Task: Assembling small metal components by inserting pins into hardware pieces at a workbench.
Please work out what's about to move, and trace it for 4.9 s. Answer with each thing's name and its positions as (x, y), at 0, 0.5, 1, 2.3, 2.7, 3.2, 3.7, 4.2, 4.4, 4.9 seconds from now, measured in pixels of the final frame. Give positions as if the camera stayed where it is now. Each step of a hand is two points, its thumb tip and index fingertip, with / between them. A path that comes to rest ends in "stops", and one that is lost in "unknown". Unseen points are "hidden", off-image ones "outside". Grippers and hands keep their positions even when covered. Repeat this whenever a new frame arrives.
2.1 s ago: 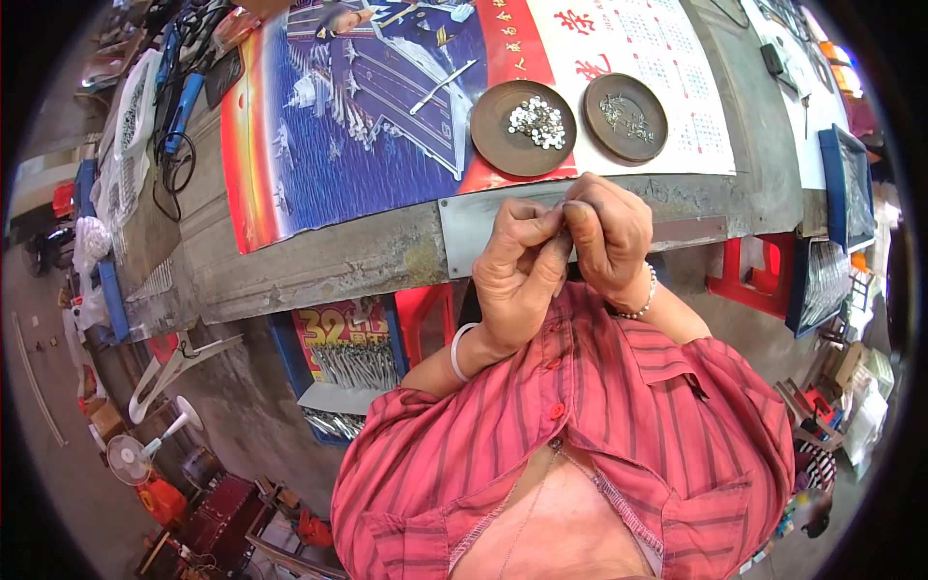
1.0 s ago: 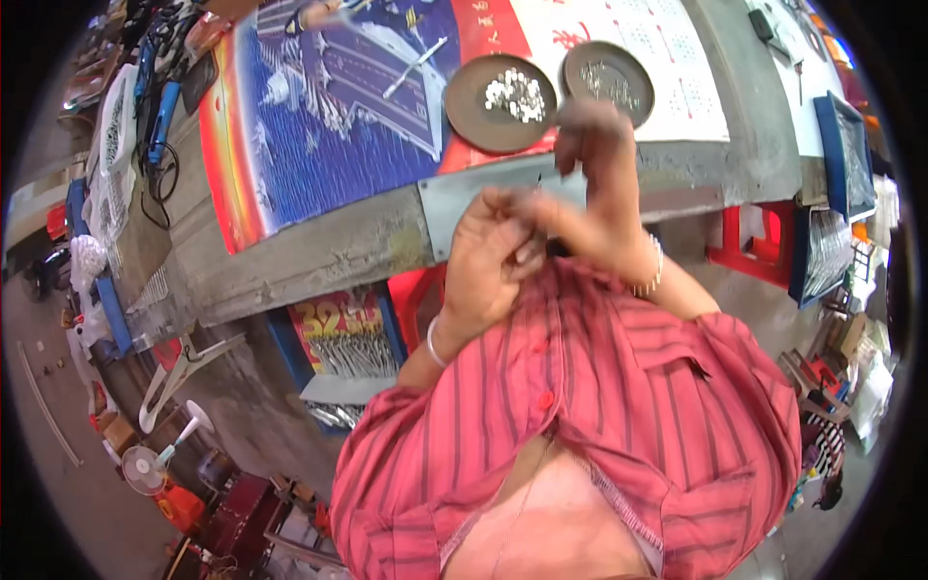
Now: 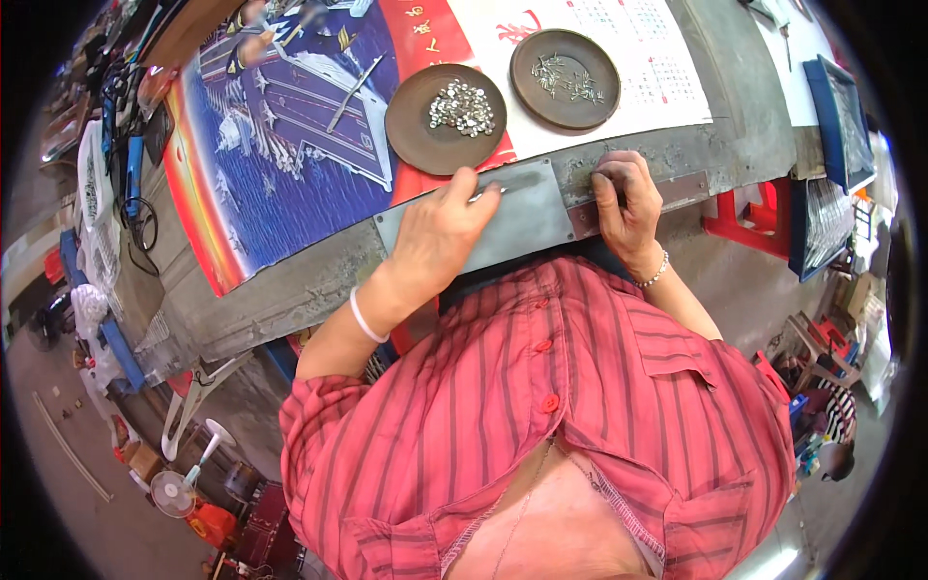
slim silver metal hardware arm: (489, 193) (534, 177) (498, 208) (443, 221) (453, 211) (465, 210) (477, 201) (463, 211) (477, 238) (427, 273)
left hand: (474, 211)/(492, 190) (500, 195)/(521, 180) (492, 242)/(499, 206) (445, 248)/(427, 215) (454, 240)/(442, 209) (463, 239)/(448, 205) (475, 241)/(469, 188) (462, 244)/(451, 210) (475, 255)/(463, 196) (429, 308)/(400, 287)
right hand: (594, 176)/(601, 173) (586, 177)/(597, 177) (529, 223)/(531, 207) (450, 228)/(456, 215) (461, 215)/(469, 213) (467, 219)/(471, 207) (481, 179)/(480, 187) (468, 213)/(471, 209) (499, 189)/(478, 189) (436, 244)/(435, 233)

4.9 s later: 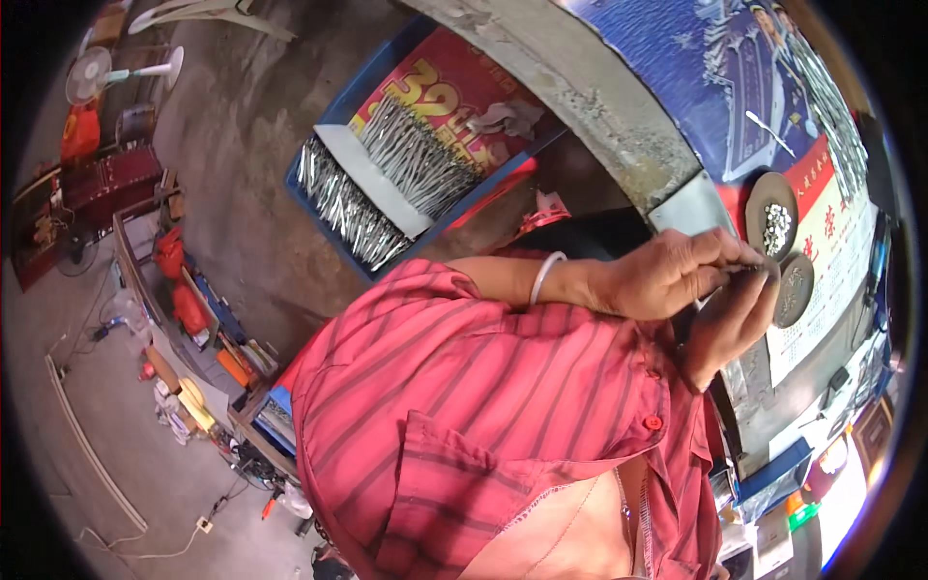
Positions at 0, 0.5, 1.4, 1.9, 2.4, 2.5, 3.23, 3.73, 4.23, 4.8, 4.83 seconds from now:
slim silver metal hardware arm: (770, 133) (770, 133) (781, 133) (746, 211) (760, 266) (757, 271) (760, 273) (760, 287) (777, 333) stops
left hand: (719, 281)/(752, 262) (441, 177)/(442, 164) (770, 124)/(767, 113) (737, 217)/(752, 201) (755, 279)/(761, 266) (752, 281)/(760, 269) (754, 280)/(761, 267) (753, 290)/(758, 282) (762, 318)/(777, 317) (756, 317)/(773, 309) (756, 317)/(773, 309)
right hand: (763, 272)/(746, 255) (718, 240)/(700, 228) (778, 337)/(781, 337) (784, 284)/(792, 286) (798, 299)/(804, 304) (798, 302)/(802, 307) (799, 297)/(798, 297) (807, 311)/(809, 305) (801, 336)/(799, 314) (797, 332)/(790, 307) (798, 331)/(791, 306)

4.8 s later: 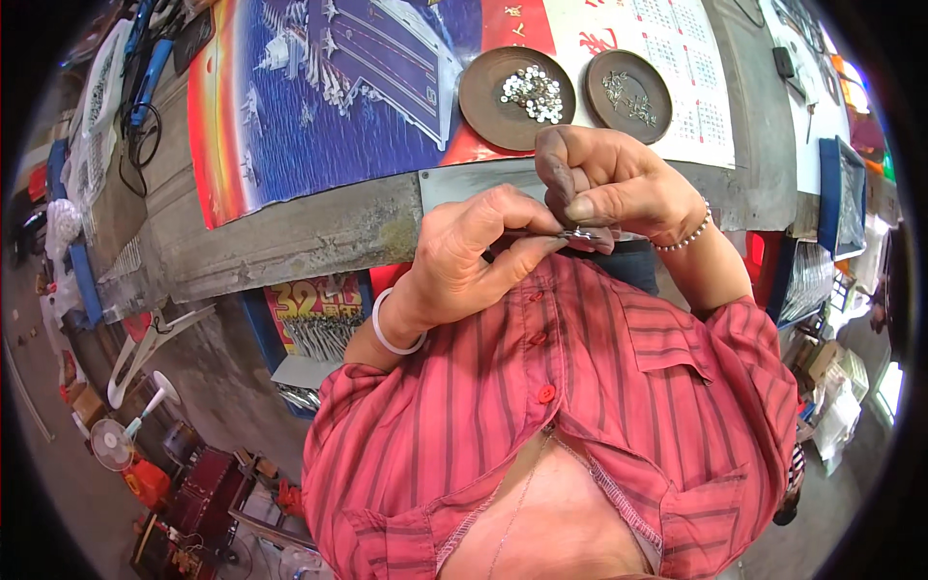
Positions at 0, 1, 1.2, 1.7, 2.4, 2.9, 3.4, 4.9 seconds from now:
slim silver metal hardware arm: (570, 235) hidden hidden (491, 182) (481, 173) (536, 164) (540, 173) (541, 174)
left hand: (549, 243)/(546, 224) (530, 242)/(532, 221) (520, 218)/(529, 189) (482, 198)/(487, 172) (477, 190)/(482, 161) (525, 193)/(529, 157) (534, 202)/(538, 175) (534, 200)/(538, 174)
right hand: (583, 216)/(559, 194) (566, 259)/(561, 235) (556, 232)/(547, 201) (535, 115)/(528, 105) (529, 169)/(534, 155) (541, 180)/(555, 164) (548, 179)/(552, 165) (544, 165)/(550, 172)

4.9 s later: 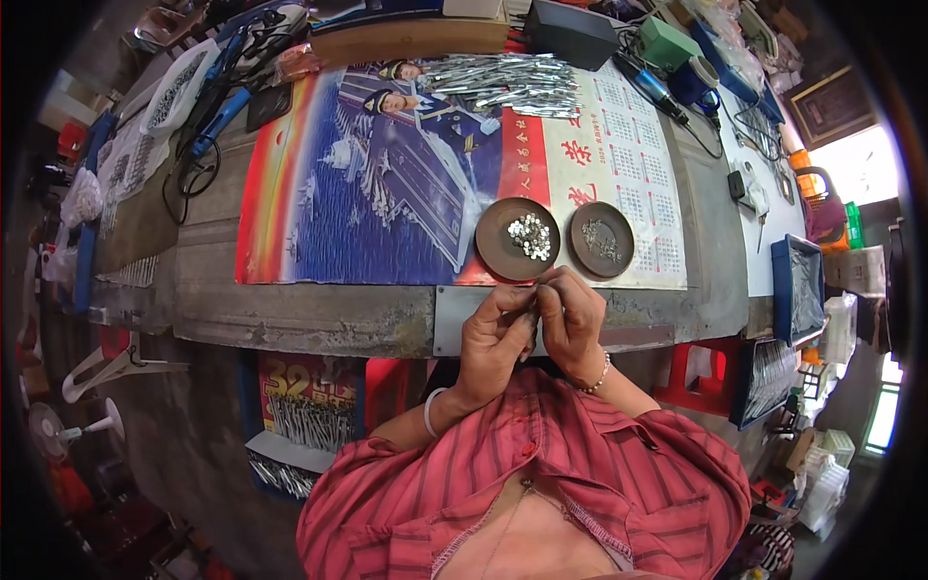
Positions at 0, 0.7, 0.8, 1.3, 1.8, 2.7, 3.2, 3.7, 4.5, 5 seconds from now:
slim silver metal hardware arm: (534, 294) (537, 292) (540, 294) (534, 299) (525, 310) (552, 305) (499, 307) (539, 304) (514, 311) (504, 311)
left hand: (526, 314)/(531, 294) (527, 315)/(537, 289) (533, 316)/(543, 293) (523, 318)/(527, 299) (511, 312)/(526, 292) (535, 313)/(547, 304) (471, 318)/(497, 306) (518, 311)/(530, 305) (503, 307)/(519, 283) (490, 308)/(517, 291)
right hand: (536, 287)/(540, 293) (530, 300)/(531, 304) (557, 272)/(558, 273) (541, 276)/(585, 236) (578, 259)/(596, 246) (591, 315)/(597, 314) (592, 313)/(598, 313) (590, 311)/(597, 311) (540, 327)/(547, 318) (532, 326)/(539, 319)

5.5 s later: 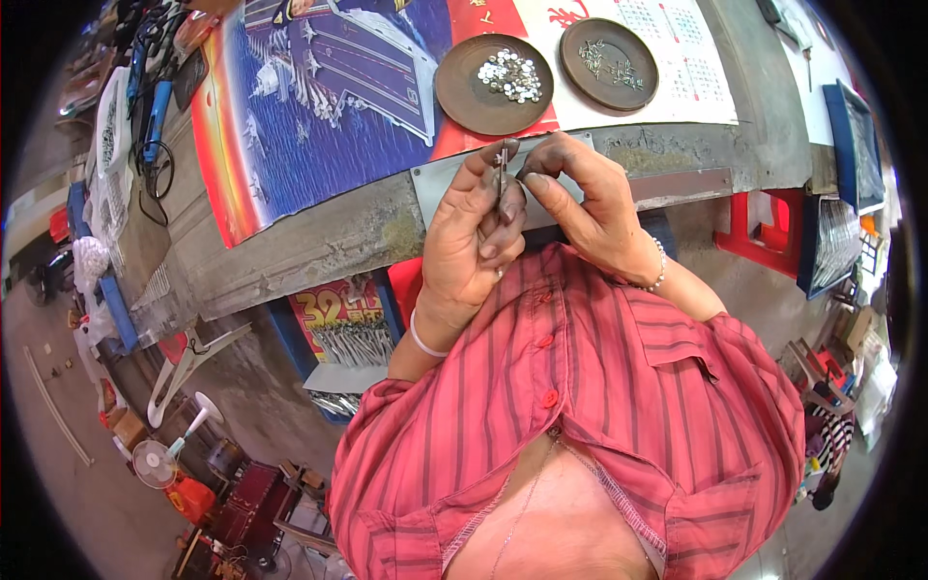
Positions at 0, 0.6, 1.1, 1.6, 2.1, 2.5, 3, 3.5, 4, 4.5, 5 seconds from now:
slim silver metal hardware arm: (502, 174) (523, 162) (521, 157) (520, 159) (513, 165) (521, 174) (497, 190) (515, 201) (455, 220) hidden hidden
left hand: (484, 176)/(505, 145) (522, 175)/(516, 137) (522, 172)/(516, 139) (523, 178)/(508, 141) (510, 191)/(504, 151) (518, 203)/(509, 160) (499, 213)/(484, 172) (495, 223)/(485, 185) (445, 262)/(427, 237) (314, 333)/(311, 328) (297, 328)/(294, 323)
right hand: (531, 184)/(540, 171) (517, 150)/(543, 149) (526, 138)/(547, 123) (556, 126)/(532, 135) (517, 177)/(526, 169) (520, 177)/(529, 165) (520, 192)/(514, 188) (529, 173)/(520, 172) (476, 188)/(464, 190) (425, 263)/(428, 246) (567, 157)/(573, 149)

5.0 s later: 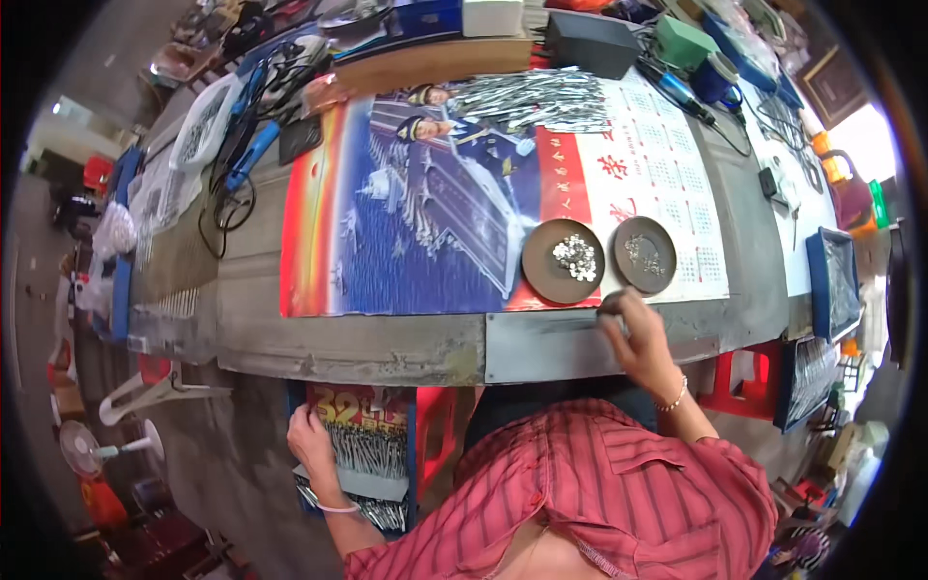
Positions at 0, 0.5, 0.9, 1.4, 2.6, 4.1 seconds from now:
small bunch of silver metal arms: hidden hidden hidden (486, 103) (509, 180) (523, 186)
left hand: (313, 412)/(310, 407) (427, 334)/(431, 315) (464, 199)/(470, 186) (484, 120)/(481, 110) (481, 195)/(470, 180) (587, 338)/(591, 324)
right hand: (606, 320)/(611, 315) (646, 268)/(656, 256) (651, 262)/(654, 255) (656, 275)/(667, 267) (655, 259)/(655, 252) (619, 309)/(619, 320)

